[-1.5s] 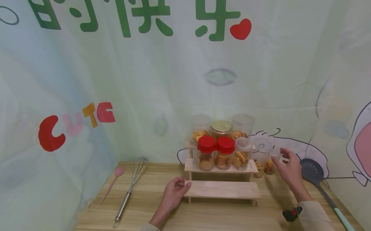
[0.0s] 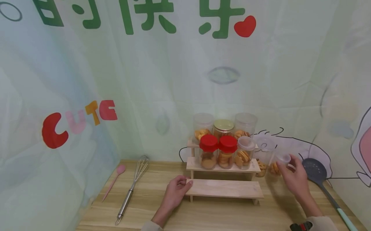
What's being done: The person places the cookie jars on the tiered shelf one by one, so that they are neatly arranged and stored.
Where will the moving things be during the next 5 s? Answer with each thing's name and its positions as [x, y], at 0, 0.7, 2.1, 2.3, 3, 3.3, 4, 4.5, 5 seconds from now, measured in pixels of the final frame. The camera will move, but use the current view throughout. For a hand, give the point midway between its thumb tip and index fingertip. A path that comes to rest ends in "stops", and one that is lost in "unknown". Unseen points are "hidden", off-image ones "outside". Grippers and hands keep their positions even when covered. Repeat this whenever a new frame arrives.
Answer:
small clear cookie jar: [279, 164] [270, 172] [217, 175] stops
tall clear cookie jar: [263, 158] [263, 158] [263, 158] [263, 158] [263, 158] [263, 158] [264, 157] [270, 158] [273, 166]
right hand: [274, 157] [263, 163] [212, 170] [212, 171] [244, 157] [265, 148] [256, 146] [263, 146] [264, 152]

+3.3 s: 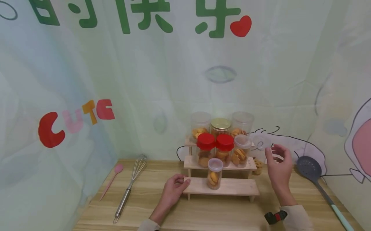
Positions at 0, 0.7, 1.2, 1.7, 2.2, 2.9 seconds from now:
tall clear cookie jar: [260, 155] [260, 155] [265, 156] [268, 163] [255, 169] [237, 170]
right hand: [262, 146] [252, 144] [259, 145] [260, 150] [249, 155] [232, 160]

